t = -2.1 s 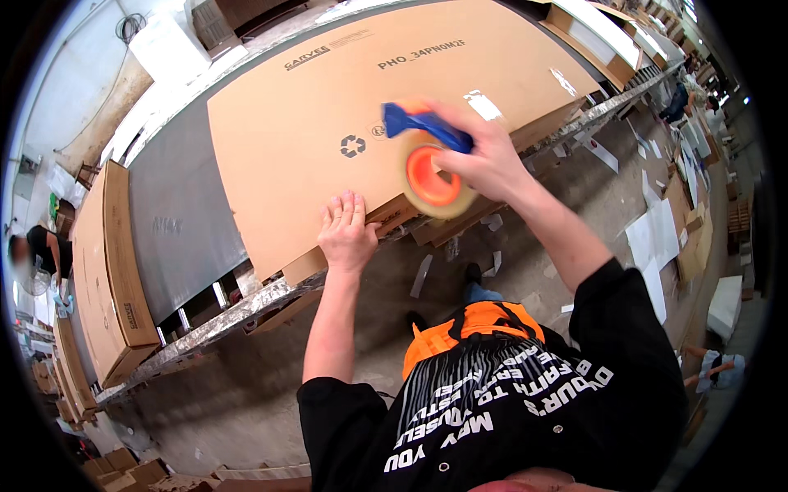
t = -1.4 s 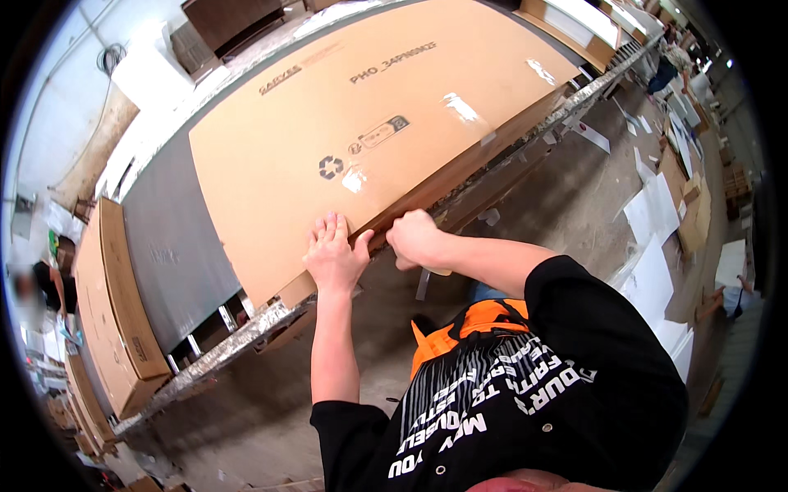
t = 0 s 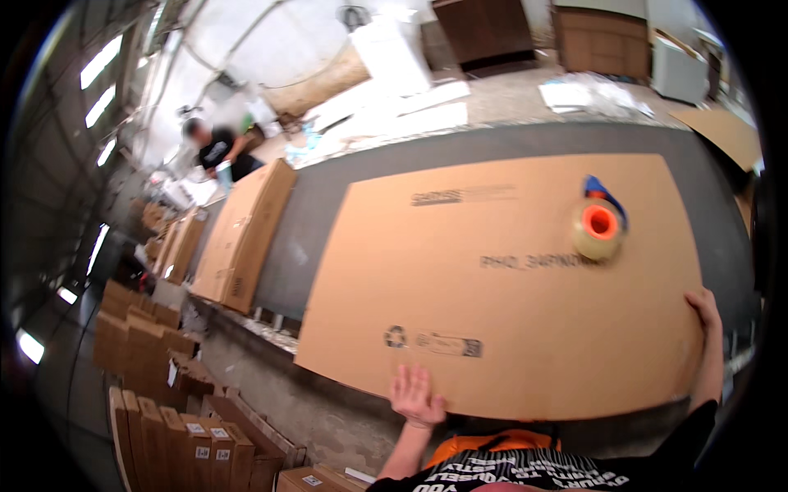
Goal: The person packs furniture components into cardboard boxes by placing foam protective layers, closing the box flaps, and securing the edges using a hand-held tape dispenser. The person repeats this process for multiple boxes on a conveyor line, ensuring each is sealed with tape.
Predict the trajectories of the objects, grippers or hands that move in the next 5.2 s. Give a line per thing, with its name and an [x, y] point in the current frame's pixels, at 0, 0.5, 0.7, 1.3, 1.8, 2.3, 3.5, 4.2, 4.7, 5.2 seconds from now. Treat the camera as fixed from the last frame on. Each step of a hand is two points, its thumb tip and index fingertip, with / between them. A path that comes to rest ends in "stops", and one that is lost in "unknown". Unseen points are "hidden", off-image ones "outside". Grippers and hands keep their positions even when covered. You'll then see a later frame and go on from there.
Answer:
blue and orange tape dispenser: [600, 223] [600, 223] [600, 223] [600, 223] [600, 223] [600, 223] [510, 263] [572, 319] [511, 448] [479, 471]
large flat Garvee cardboard box: [505, 283] [499, 261] [502, 278] [530, 327] [497, 363] [477, 364] [448, 318] [449, 316] [456, 340] [433, 345]
left hand: [438, 391]/[424, 367] [396, 277]/[389, 255] [420, 266]/[414, 247] [450, 409]/[461, 385] [395, 419]/[399, 375] [412, 379]/[402, 344] [488, 443]/[515, 418] [480, 432]/[503, 404] [467, 433]/[488, 412] [454, 435]/[476, 413]
right hand: [690, 298]/[686, 287] [629, 385]/[645, 371] [565, 398]/[603, 400] [639, 265]/[648, 267] [579, 386]/[617, 372] [547, 421]/[565, 409] [506, 303]/[549, 309] [540, 406]/[559, 378] [496, 475]/[506, 464] [464, 483]/[484, 468]

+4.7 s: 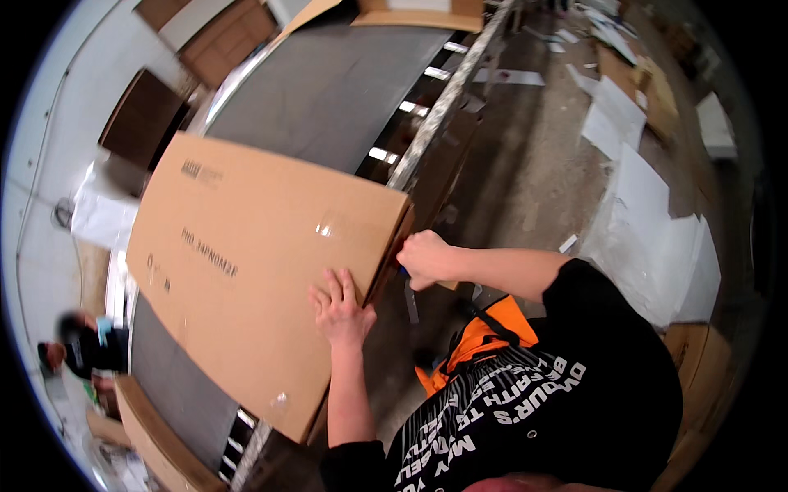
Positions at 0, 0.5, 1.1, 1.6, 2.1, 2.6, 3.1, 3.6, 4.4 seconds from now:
blue and orange tape dispenser: [416, 271] [437, 315] [272, 415] [355, 414] [255, 441] [353, 433] [273, 383] [177, 320] [177, 320]
large flat Garvee cardboard box: [259, 271] [254, 291] [241, 310] [244, 321] [235, 336] [239, 337] [230, 336] [243, 310] [215, 264]
left hand: [369, 302]/[342, 271] [365, 314]/[335, 281] [323, 403]/[283, 395] [323, 408]/[274, 393] [318, 414]/[264, 405] [315, 420]/[270, 400] [303, 420]/[270, 406] [256, 437]/[249, 430] [266, 371]/[259, 369]
right hand: [429, 283]/[422, 273] [442, 322]/[432, 301] [274, 400]/[273, 385] [365, 407]/[361, 394] [264, 423]/[262, 408] [355, 423]/[352, 411] [285, 375]/[270, 340] [308, 321]/[297, 294] [343, 172]/[344, 144]

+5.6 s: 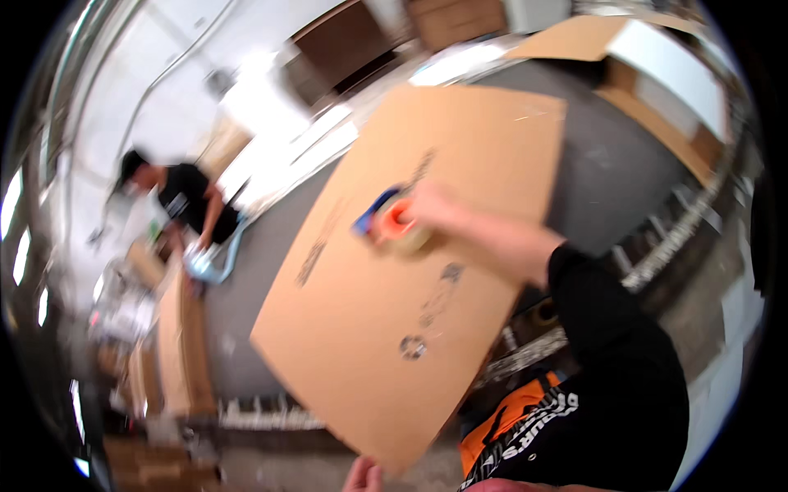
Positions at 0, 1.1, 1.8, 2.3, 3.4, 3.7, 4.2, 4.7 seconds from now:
blue and orange tape dispenser: [394, 221] [388, 270] [388, 270] [388, 270] [431, 299] [554, 246] [509, 308] [551, 384]
large flat Garvee cardboard box: [412, 258] [429, 278] [479, 328] [468, 336] [410, 308] [419, 307] stops
left hand: [374, 469]/[361, 459] [282, 317]/[272, 318] [440, 433]/[416, 410] [454, 424]/[429, 398] [512, 387]/[504, 351] [507, 385]/[499, 349] [490, 390]/[479, 355] [479, 395]/[469, 361]
right hand: [402, 218]/[418, 213] [477, 331]/[518, 301] [527, 363]/[521, 356] [596, 365]/[594, 368] [436, 306]/[432, 294] [564, 290]/[573, 246] [525, 341]/[521, 329] [566, 414]/[565, 402]

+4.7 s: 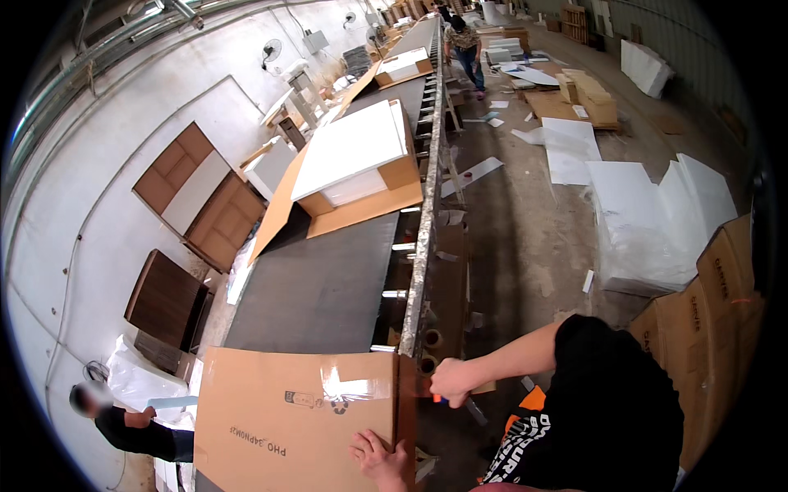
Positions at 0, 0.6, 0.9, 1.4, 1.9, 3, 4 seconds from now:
blue and orange tape dispenser: [448, 392] [491, 408] [505, 429] outside outside [451, 404] [626, 319]
large flat Garvee cardboard box: [302, 424] [310, 447] [307, 467] [296, 477] [305, 477] [304, 467] [284, 400]
left hand: [403, 444]/[365, 432] [404, 443]/[367, 430] [408, 478]/[360, 468] outside outside [402, 441]/[354, 432] [366, 400]/[337, 397]
right hand: [460, 395]/[452, 391] [491, 420]/[482, 401] [504, 442]/[498, 425] outside outside [426, 414]/[418, 402] [619, 330]/[629, 321]

